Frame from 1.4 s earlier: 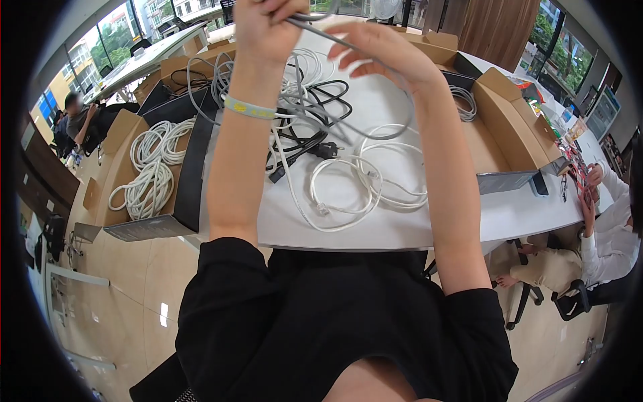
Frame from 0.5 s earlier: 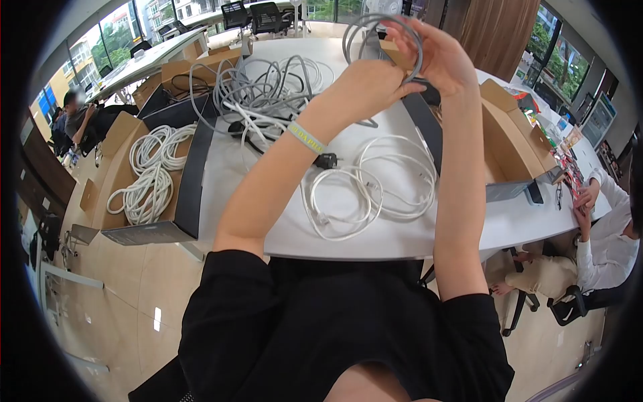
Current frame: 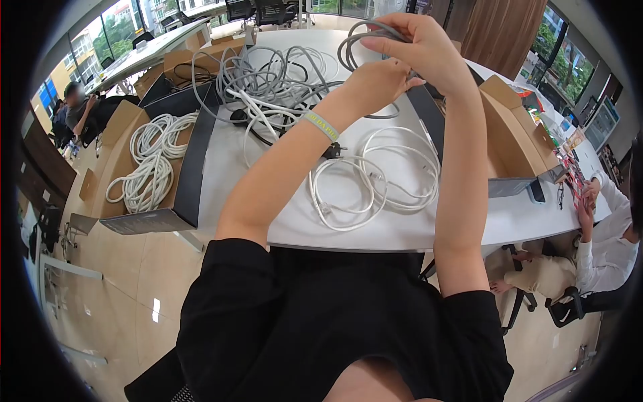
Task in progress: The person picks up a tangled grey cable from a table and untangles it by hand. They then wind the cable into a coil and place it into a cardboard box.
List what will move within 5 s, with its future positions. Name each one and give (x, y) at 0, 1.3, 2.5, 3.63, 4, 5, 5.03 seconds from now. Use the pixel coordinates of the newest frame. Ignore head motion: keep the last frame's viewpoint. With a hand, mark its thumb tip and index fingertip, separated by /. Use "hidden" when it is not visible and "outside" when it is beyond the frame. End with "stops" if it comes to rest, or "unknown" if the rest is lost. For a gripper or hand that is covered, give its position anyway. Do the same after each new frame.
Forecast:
long grey cable: (377, 45) (317, 31) (425, 55) (361, 63) (341, 64) (382, 53) (381, 52)
left hand: (420, 89)/(402, 72) outside (388, 53)/(367, 59) (339, 13)/(356, 25) outside/(275, 2) outside/(329, 6) outside/(325, 5)
right hand: (373, 35)/(370, 29) (359, 59)/(354, 54) (506, 24)/(499, 18) (343, 65)/(339, 50) (310, 55)/(321, 49) (366, 44)/(337, 37) (359, 54)/(332, 35)

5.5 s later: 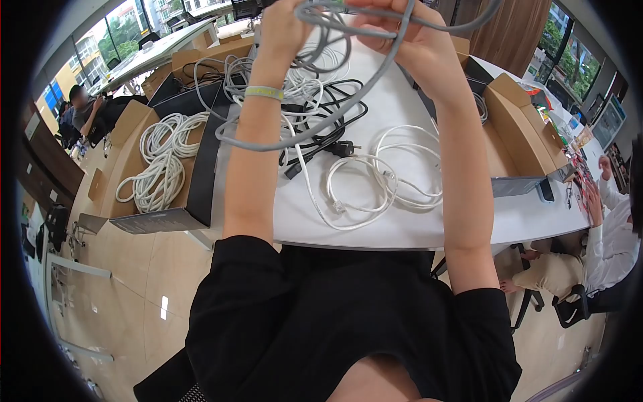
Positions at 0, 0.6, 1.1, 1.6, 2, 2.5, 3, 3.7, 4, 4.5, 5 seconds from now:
long grey cable: (357, 30) (400, 104) (363, 73) (293, 41) (283, 47) (409, 30) (440, 56) (409, 34) (399, 44) (394, 55) (384, 22)
left hand: (316, 6)/(299, 14) (421, 96)/(393, 86) (367, 22)/(383, 9) outside outside/(320, 12) (420, 41)/(426, 55) (467, 77)/(440, 8) (392, 8)/(396, 6) (397, 16)/(399, 17) (395, 16)/(388, 33) outside
right hand: (350, 37)/(349, 2) outside/(450, 16) (375, 63)/(384, 63) (371, 77)/(367, 8) (307, 85)/(291, 18) (422, 7)/(424, 14) (459, 35)/(447, 35) (438, 2)/outside (411, 8)/outside (406, 20)/(404, 21) (428, 4)/(392, 10)

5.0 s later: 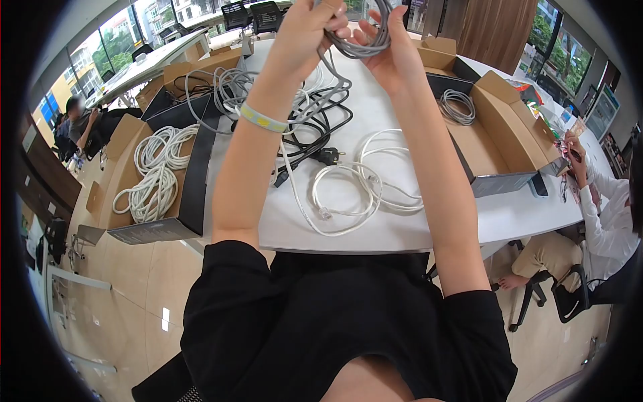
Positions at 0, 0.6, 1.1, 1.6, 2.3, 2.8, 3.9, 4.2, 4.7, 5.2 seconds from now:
long grey cable: (359, 28) (356, 39) (330, 82) (349, 97) (375, 59) (395, 59) (396, 40) (406, 40) (369, 36) (369, 50)
left hand: outside/(328, 7) outside/(338, 7) outside/(351, 22) (376, 13)/outside (376, 40)/(368, 38) outside (355, 10)/(380, 24) (370, 12)/(387, 20) outside/(338, 4) outside/(350, 18)
right hand: (402, 6)/(369, 16) outside/(369, 13) (334, 60)/(336, 35) (344, 57)/(355, 57) (376, 30)/(378, 24) (408, 29)/(401, 29) (419, 6)/(409, 3) (435, 6)/(430, 12) (394, 7)/(382, 7) outside/(417, 30)

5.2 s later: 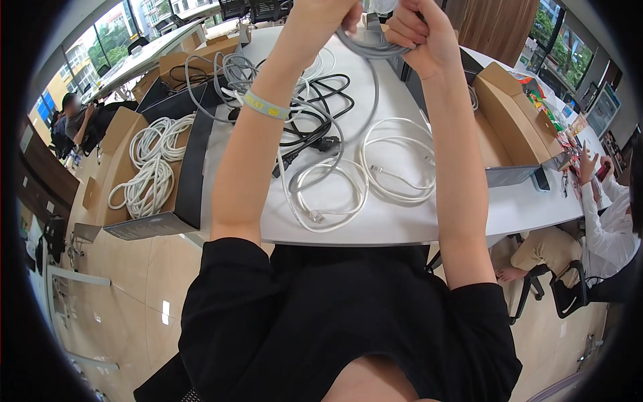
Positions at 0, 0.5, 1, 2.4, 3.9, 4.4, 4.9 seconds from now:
long grey cable: (374, 35) (394, 20) (392, 25) (360, 48) (363, 51) (386, 33) (399, 18)
left hand: outside/(355, 2) outside outside/(357, 7) (363, 31)/(345, 38) (354, 20)/outside (388, 13)/outside outside/(397, 14)
right hand: outside/(425, 16) outside/(449, 17) outside/(452, 18) (365, 35)/(351, 3) (369, 24)/(377, 15) outside/(419, 3) (410, 2)/(403, 9)

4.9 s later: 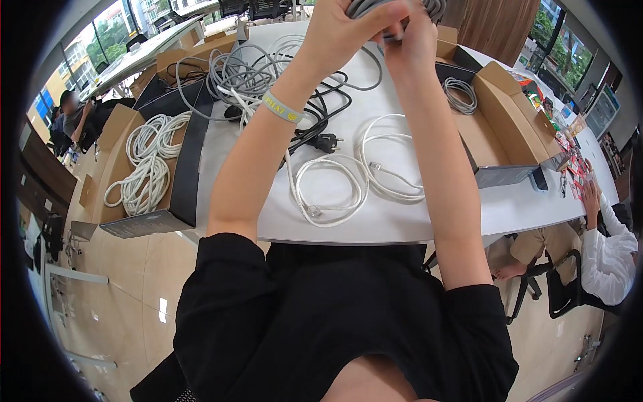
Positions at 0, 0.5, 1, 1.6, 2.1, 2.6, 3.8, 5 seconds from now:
long grey cable: (397, 14) (368, 31) (408, 20) (404, 17) (354, 15) (349, 65) (380, 38) (379, 15)
left hand: outside/(395, 10) outside/(354, 8) (398, 22)/(393, 23) outside/(395, 15) outside/(326, 9) (352, 57)/(338, 43) (385, 22)/(385, 25) outside/(377, 5)
right hand: outside/(401, 6) outside/(384, 0) outside/(453, 19) (417, 5)/(412, 22) (373, 7)/outside (357, 33)/(350, 20) (396, 5)/(399, 8) outside/(406, 1)

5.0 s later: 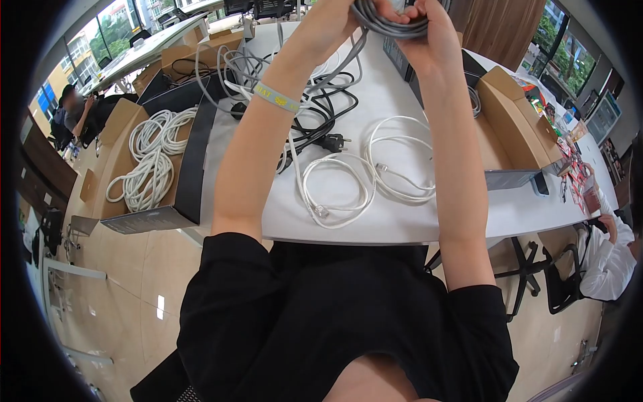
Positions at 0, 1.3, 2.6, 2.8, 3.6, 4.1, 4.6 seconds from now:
long grey cable: (392, 18) (415, 22) (375, 22) (364, 22) (397, 35) (407, 35) (366, 54)
left hand: outside/(391, 8) (407, 73)/(404, 75) outside outside outside (329, 29)/(326, 23) (366, 32)/(366, 17)
right hand: outside/(418, 6) outside/(456, 10) outside (411, 24)/(403, 11) outside/(436, 4) outside/(422, 5) (389, 13)/(361, 25)

